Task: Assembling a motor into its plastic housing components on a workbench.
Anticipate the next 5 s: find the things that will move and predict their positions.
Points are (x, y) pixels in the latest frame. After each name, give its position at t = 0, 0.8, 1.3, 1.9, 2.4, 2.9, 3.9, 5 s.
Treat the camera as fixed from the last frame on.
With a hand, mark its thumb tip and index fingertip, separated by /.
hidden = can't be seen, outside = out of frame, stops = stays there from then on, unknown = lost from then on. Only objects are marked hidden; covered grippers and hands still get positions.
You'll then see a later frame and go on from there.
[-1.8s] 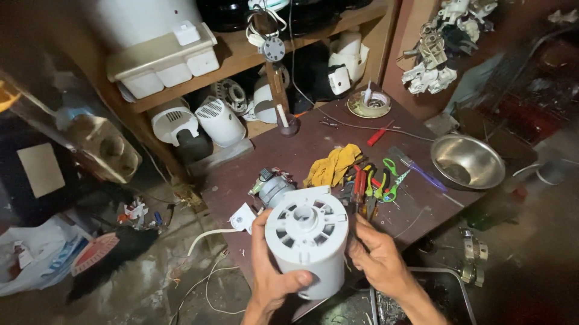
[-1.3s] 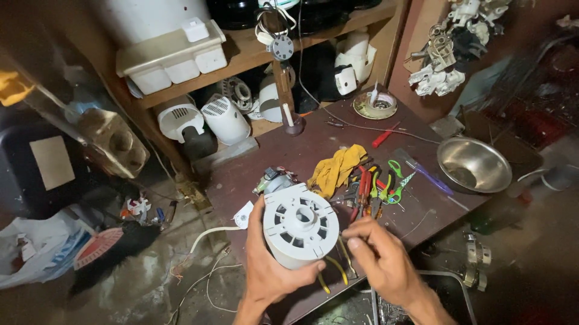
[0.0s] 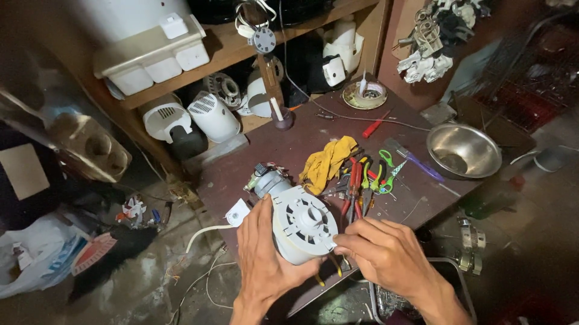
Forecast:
white plastic motor housing shell: (291, 244) (298, 241) (287, 249) (291, 244) (296, 246) (297, 248) (299, 243) (323, 243)
round white vented cover plate: (306, 221) (315, 224) (310, 233) (310, 229) (313, 227) (315, 226) (314, 218) (337, 223)
left hand: (321, 257)/(268, 199) (343, 259)/(282, 205) (323, 276)/(281, 216) (325, 270)/(294, 230) (321, 264)/(305, 228) (326, 260)/(298, 237) (320, 248)/(293, 232) (335, 255)/(316, 239)
right hand: (338, 247)/(338, 243) (335, 248)/(321, 236) (330, 256)/(315, 245) (351, 266)/(329, 254) (342, 253)/(330, 245) (353, 248)/(336, 243) (348, 248)/(338, 227) (368, 260)/(345, 243)

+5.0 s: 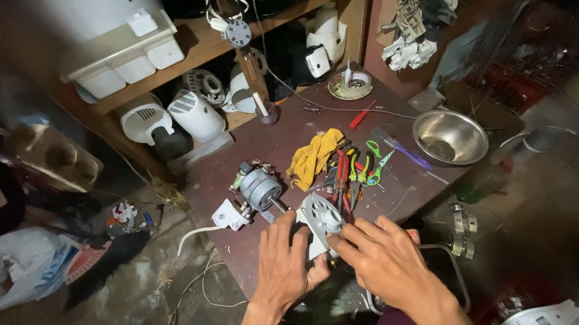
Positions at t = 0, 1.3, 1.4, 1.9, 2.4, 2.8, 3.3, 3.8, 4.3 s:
white plastic motor housing shell: (309, 238) (302, 240) (302, 240) (301, 235) (299, 239) (291, 234) (292, 235) (295, 246) (268, 210)
round white vented cover plate: (324, 217) (319, 220) (319, 220) (318, 214) (298, 200) (298, 204) (299, 206) (317, 219) (342, 188)
left hand: (322, 250)/(303, 235) (315, 249)/(302, 213) (315, 250)/(301, 213) (311, 243)/(295, 205) (287, 228)/(266, 202) (293, 231)/(275, 209) (299, 231)/(275, 207) (298, 254)/(278, 210) (271, 255)/(213, 237)
right hand: (357, 252)/(332, 237) (346, 241)/(326, 239) (347, 241)/(325, 238) (337, 238)/(322, 229) (318, 241)/(314, 230) (309, 238)/(305, 229) (326, 230)/(327, 230) (330, 259)/(326, 187) (334, 219)/(353, 174)

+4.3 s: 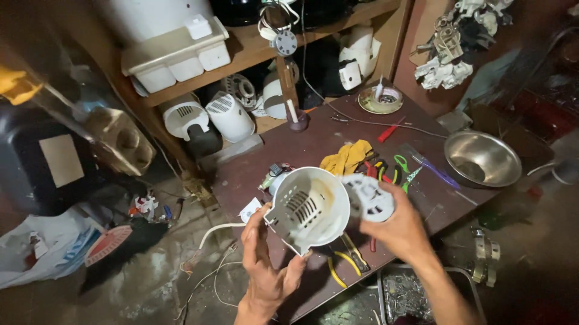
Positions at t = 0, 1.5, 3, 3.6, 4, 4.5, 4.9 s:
white plastic motor housing shell: (308, 209) (319, 203) (384, 159) stops
round white vented cover plate: (368, 199) hidden (335, 217) (344, 198) (324, 214) (313, 213) (310, 214)
grey electric motor with white bracket and cord: (276, 181) (276, 181) (288, 188) (291, 198) (301, 223) (302, 228) (299, 230)
left hand: (302, 255)/(253, 230) (317, 248)/(318, 244) (283, 220)/(256, 201) (284, 230)/(274, 230) (302, 248)/(297, 249) (289, 225)/(302, 246) (270, 214)/(289, 244)
right hand: (358, 228)/(380, 186) (356, 200)/(343, 194) (334, 227)/(343, 205) (353, 211)/(356, 183) (331, 226)/(337, 192) (322, 223)/(325, 191) (319, 222)/(320, 192)

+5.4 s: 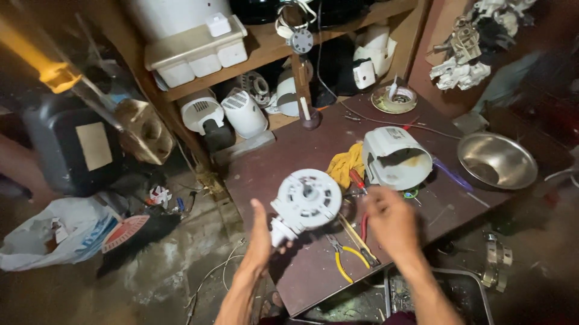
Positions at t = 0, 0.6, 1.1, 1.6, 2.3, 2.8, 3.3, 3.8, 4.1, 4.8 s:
round white vented cover plate: (308, 198) (275, 187) (267, 188) (296, 192) (348, 225) (350, 238) (329, 248) (326, 230) (327, 237) (330, 235)
grey electric motor with white bracket and cord: (300, 213) (273, 203) (266, 204) (294, 208) (336, 242) (337, 257) (329, 261) (318, 239) (307, 232) (327, 245)
yellow-handled pliers: (344, 255) hidden hidden (346, 243) (358, 268) stops
left hand: (252, 202)/(287, 217) (219, 200)/(269, 217) (214, 199)/(261, 210) (246, 194)/(288, 222) (299, 227)/(333, 241) (299, 217)/(329, 221) (304, 226)/(331, 222) (299, 226)/(306, 224) (299, 228)/(292, 226) (311, 229)/(323, 223)
right hand: (363, 202)/(365, 193) (321, 238)/(311, 241) (323, 268)/(329, 277) (333, 270)/(338, 246) (356, 231)/(347, 216) (359, 252)/(364, 219) (339, 261)/(343, 206) (329, 261)/(362, 216) (318, 272)/(349, 211) (314, 265)/(357, 214)

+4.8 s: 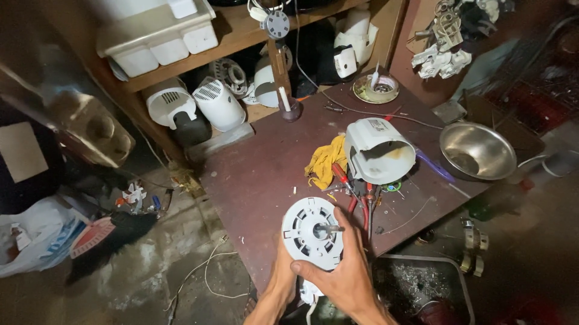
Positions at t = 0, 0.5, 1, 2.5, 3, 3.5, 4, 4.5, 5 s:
round white vented cover plate: (313, 233) (317, 230) (315, 231) (301, 240) (302, 239) (306, 240) stops
grey electric motor with white bracket and cord: (309, 244) (313, 242) (313, 241) (297, 249) (297, 246) (301, 246) stops
left hand: (293, 228)/(305, 220) (299, 220)/(308, 238) (290, 220)/(294, 244) (309, 269)/(292, 205) (308, 271)/(291, 204) (316, 281)/(294, 206) stops
right hand: (296, 266)/(340, 210) (301, 262)/(343, 208) (297, 263)/(340, 209) (322, 276)/(317, 210) (323, 278)/(320, 217) (325, 281)/(324, 223) stops

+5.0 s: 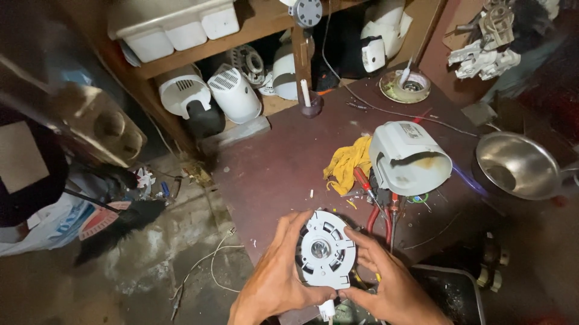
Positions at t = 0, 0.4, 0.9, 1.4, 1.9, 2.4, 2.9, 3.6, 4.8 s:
round white vented cover plate: (325, 249) (325, 249) (325, 250) (325, 250) (321, 250) (309, 245) (294, 244) (318, 248) (328, 251)
grey electric motor with white bracket and cord: (319, 255) (319, 254) (319, 255) (319, 254) (315, 254) (302, 249) (287, 249) (312, 253) (331, 258)
left hand: (333, 295)/(313, 212) (334, 295)/(314, 212) (334, 294)/(316, 212) (335, 293)/(318, 212) (336, 286)/(309, 210) (318, 272)/(295, 212) (291, 262)/(278, 214) (325, 275)/(305, 214) (331, 274)/(302, 207)
right hand: (342, 292)/(346, 230) (341, 291)/(345, 230) (341, 291)/(344, 230) (342, 291)/(343, 229) (339, 290)/(336, 228) (319, 262)/(318, 237) (313, 235)/(317, 245) (333, 246)/(328, 240) (336, 275)/(343, 252)

